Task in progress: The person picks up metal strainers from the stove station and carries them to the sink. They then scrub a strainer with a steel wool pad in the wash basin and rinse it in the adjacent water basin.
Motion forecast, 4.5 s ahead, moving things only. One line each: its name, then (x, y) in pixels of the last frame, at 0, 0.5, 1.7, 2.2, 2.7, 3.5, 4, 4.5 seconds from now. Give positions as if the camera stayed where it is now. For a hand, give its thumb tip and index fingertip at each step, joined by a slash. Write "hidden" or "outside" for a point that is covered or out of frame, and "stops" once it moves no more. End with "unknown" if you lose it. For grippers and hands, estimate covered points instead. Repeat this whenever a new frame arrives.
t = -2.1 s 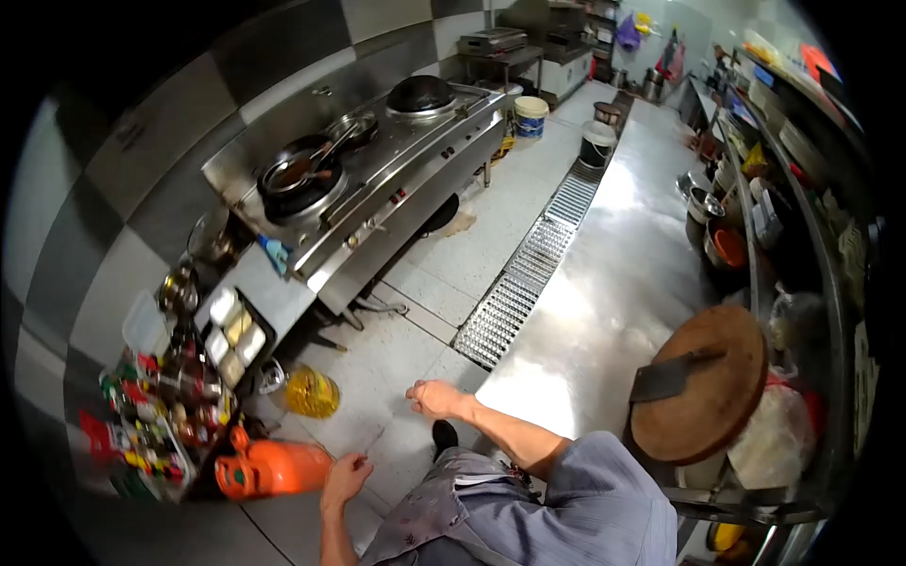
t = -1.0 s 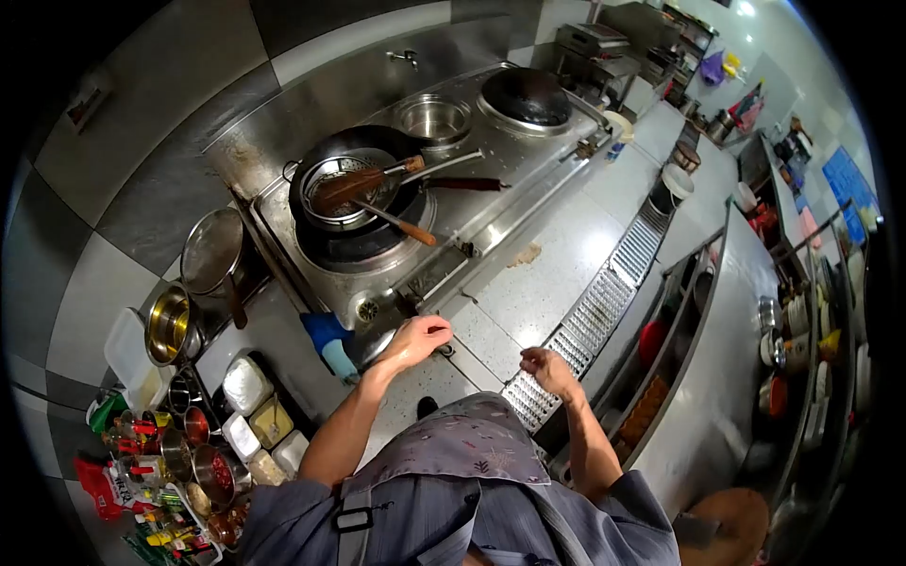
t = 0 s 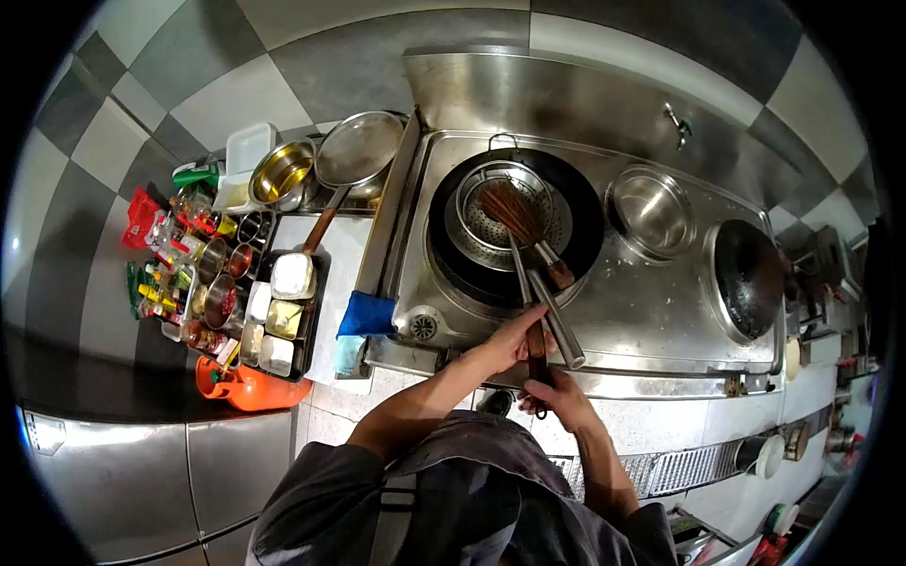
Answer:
large fine-mesh strainer with wooden handle: (358, 150) (358, 150) (364, 151) (326, 102) (291, 106) (256, 184) (258, 171) (462, 153)
perforated steel strainer with tubular handle: (504, 209) (504, 212) (479, 207) (488, 207) (494, 207) (493, 207) (489, 206) (507, 210)
bamboo wok brush: (521, 226) (521, 230) (502, 225) (510, 223) (515, 225) (514, 225) (514, 223) (526, 233)
metal ladle with wooden grip: (515, 258) (516, 259) (481, 259) (488, 259) (495, 260) (491, 257) (491, 256) (498, 260)
left hand: (541, 305)/(549, 323) (542, 288)/(546, 302) (329, 214)/(335, 224) (297, 247)/(295, 245) (277, 279)/(276, 267) (262, 313)/(265, 304) (267, 326)/(269, 313) (382, 309)/(378, 293)
right hand: (524, 390)/(526, 389) (519, 365)/(523, 368) (493, 349)/(494, 353) (494, 350)/(494, 352) (494, 351)/(493, 351) (490, 350)/(492, 350) stops

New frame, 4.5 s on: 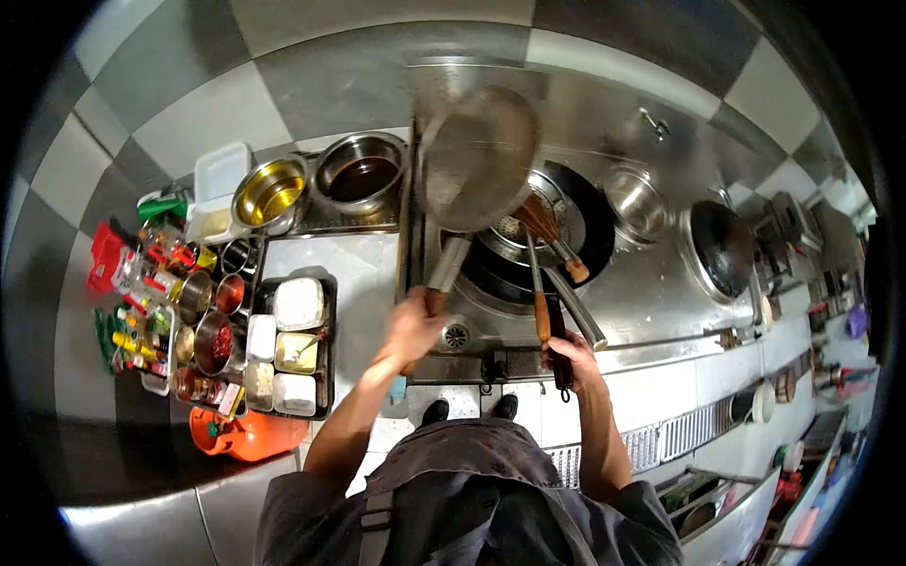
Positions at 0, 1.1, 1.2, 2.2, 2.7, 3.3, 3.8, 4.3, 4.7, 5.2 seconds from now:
large fine-mesh strainer with wooden handle: (478, 161) (523, 197) (527, 199) (667, 449) outside outside outside hidden hidden hidden
black wok with dark red handle: (541, 224) (547, 219) (551, 222) (633, 453) outside outside outside outside hidden hidden
perforated steel strainer with tubular handle: (529, 212) (534, 210) (538, 214) (639, 441) outside outside outside outside hidden hidden
bamboo wok brush: (548, 232) (584, 251) (589, 255) (616, 516) outside outside outside outside hidden hidden
metal ladle with wooden grip: (532, 259) (544, 276) (547, 279) (538, 510) outside outside outside outside hidden hidden
left hand: (444, 318)/(430, 304) (548, 293)/(556, 298) (550, 296)/(559, 301) (555, 512)/(555, 515) outside outside outside outside unknown
right hand: (552, 339)/(548, 337) (550, 344)/(550, 337) (555, 347)/(554, 340) (496, 539)/(509, 530) outside outside outside outside unknown

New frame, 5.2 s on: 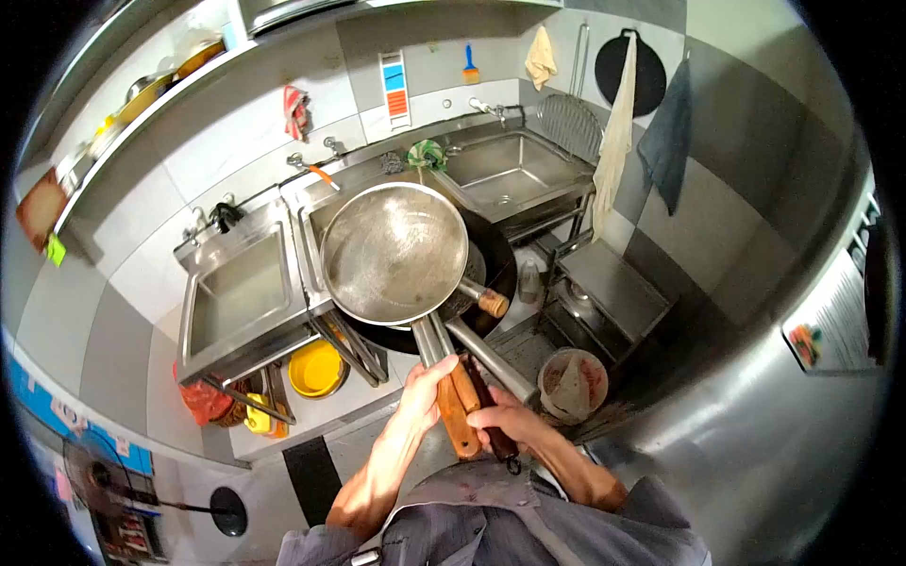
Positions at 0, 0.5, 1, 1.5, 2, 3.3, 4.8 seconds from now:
large fine-mesh strainer with wooden handle: (395, 255) (445, 155) (480, 135) (502, 148) (505, 148) (407, 225) (409, 217)
black wok with dark red handle: (429, 276) (468, 189) (494, 160) (511, 171) (508, 176) (487, 177) (487, 177)
perforated steel strainer with tubular handle: (425, 272) (466, 186) (493, 159) (508, 170) (508, 173) (497, 177) (497, 177)
bamboo wok brush: (484, 297) (509, 210) (526, 179) (538, 184) (544, 182) (504, 181) (504, 181)
metal ladle with wooden grip: (462, 381) (478, 261) (501, 208) (521, 202) (518, 193) (492, 191) (492, 191)
steel wool scouring pad: (392, 163) (392, 163) (392, 163) (392, 163) (392, 163) (392, 163) (388, 237)
left hand: (453, 359)/(463, 360) (469, 223)/(475, 228) (496, 179)/(502, 186) (515, 176)/(519, 186) (510, 180)/(511, 186) (382, 284)/(388, 275) (381, 275)/(376, 277)
right hand: (470, 418)/(467, 405) (474, 259)/(475, 260) (496, 189)/(497, 195) (522, 184)/(521, 191) (528, 187)/(529, 193) (504, 198)/(507, 197) (389, 240)/(383, 239)

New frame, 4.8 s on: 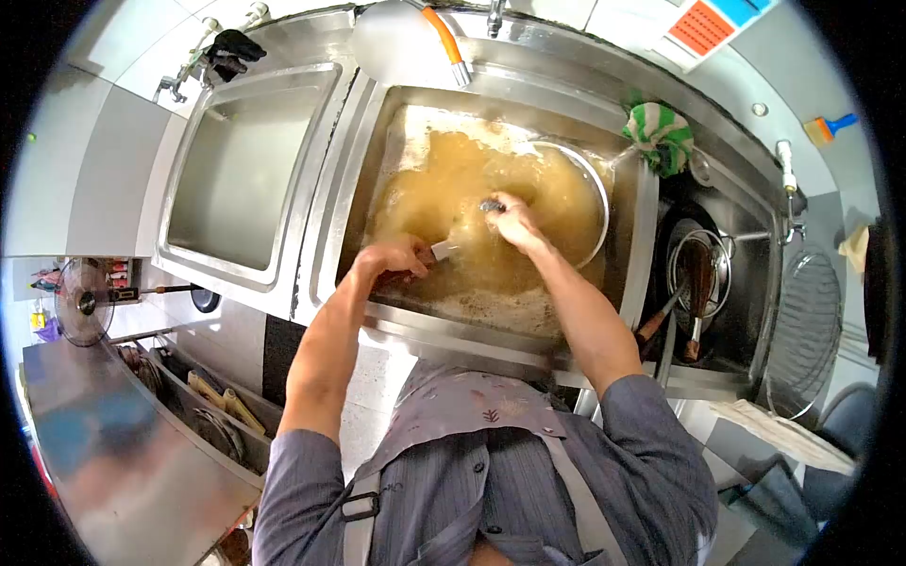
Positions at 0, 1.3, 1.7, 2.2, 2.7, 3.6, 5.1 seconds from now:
large fine-mesh strainer with wooden handle: (545, 209) (533, 224) (522, 219) (538, 213) (539, 214) (540, 207) (521, 213)
steel wool scouring pad: (491, 207) (391, 228) (429, 218) (377, 259) (418, 245) (485, 214) (504, 233)
left hand: (424, 277)/(424, 259) (362, 210)/(386, 219) (357, 215)/(383, 228) (365, 213)/(388, 219) (396, 233)/(401, 254) (476, 277)/(482, 271) (451, 288)/(459, 276)
right hand: (487, 217)/(482, 203) (390, 224)/(408, 231) (421, 218)/(439, 225) (388, 280)/(372, 263) (413, 255)/(419, 243) (488, 219)/(487, 208) (517, 230)/(505, 212)

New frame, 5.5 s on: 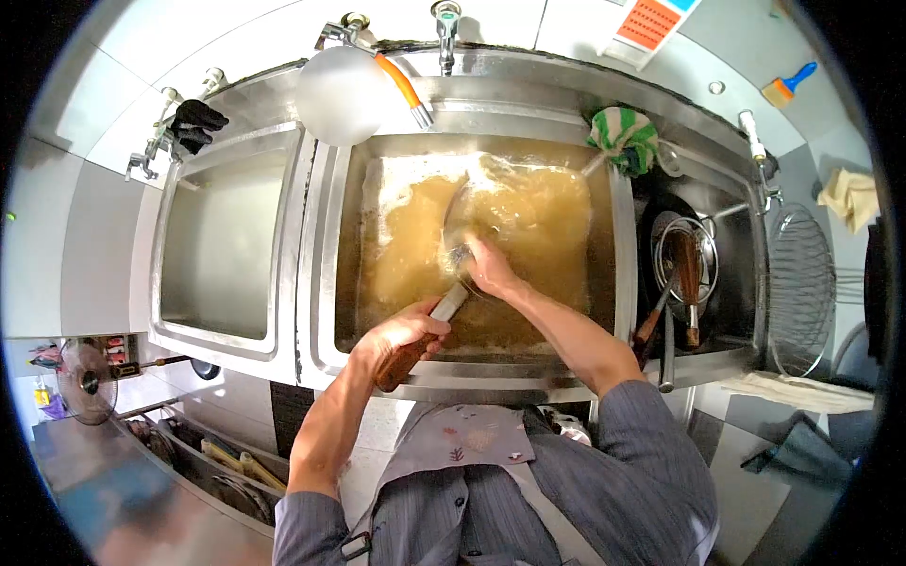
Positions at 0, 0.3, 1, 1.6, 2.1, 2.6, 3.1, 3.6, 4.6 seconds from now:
steel wool scouring pad: (462, 256) (478, 179) (463, 191) (505, 192) (456, 256) hidden hidden hidden (461, 188)
right hand: (461, 254)/(455, 233) (489, 186)/(488, 170) (467, 193)/(472, 190) (516, 180)/(515, 185) (462, 268)/(456, 255) (494, 196)/(486, 202) (477, 220)/(473, 212) (479, 233)/(478, 233) (468, 199)/(461, 194)

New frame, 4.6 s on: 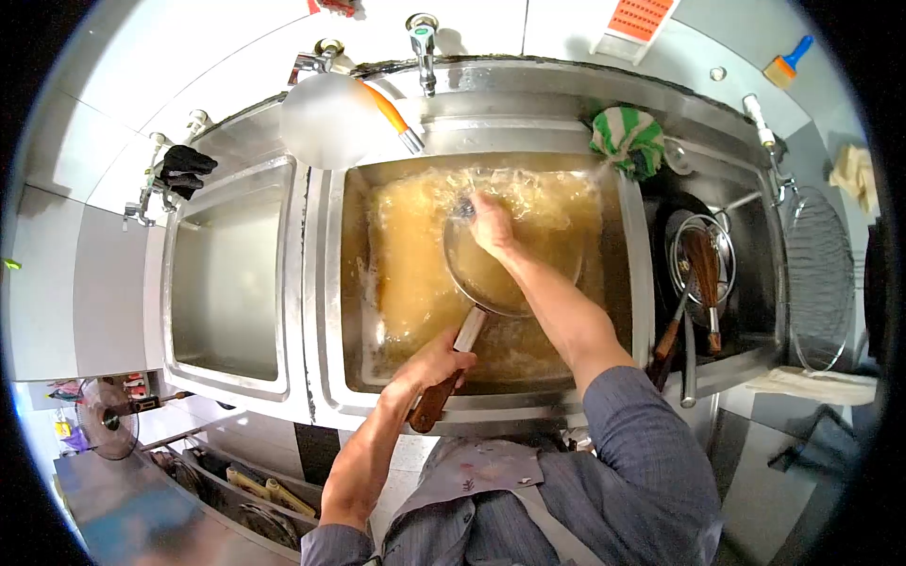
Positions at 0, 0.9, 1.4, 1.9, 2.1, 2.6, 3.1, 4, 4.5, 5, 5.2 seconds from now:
large fine-mesh strainer with wooden handle: (511, 252) (498, 245) (490, 248) (480, 252) (490, 250) (490, 256) (483, 263) (475, 253) (481, 249) stops
steel wool scouring pad: (463, 209) (459, 236) (500, 227) (506, 218) (442, 236) (479, 202) (512, 204) (438, 292) (466, 234) (431, 249) (494, 220)
left hand: (474, 360)/(472, 346) (456, 363)/(447, 333) (447, 376)/(440, 347) (438, 382)/(432, 354) (450, 377)/(444, 347) (442, 388)/(438, 360) (437, 390)/(435, 365) (436, 381)/(433, 359) (439, 382)/(436, 363) (447, 386)/(443, 362) (439, 388)/(435, 362)
right hand: (471, 220)/(464, 215) (468, 247)/(459, 231) (507, 238)/(504, 228) (521, 223)/(511, 213) (441, 248)/(441, 233) (492, 215)/(485, 195) (521, 223)/(508, 213) (445, 307)/(441, 284) (463, 250)/(468, 244) (427, 260)/(433, 250) (485, 231)/(493, 216)

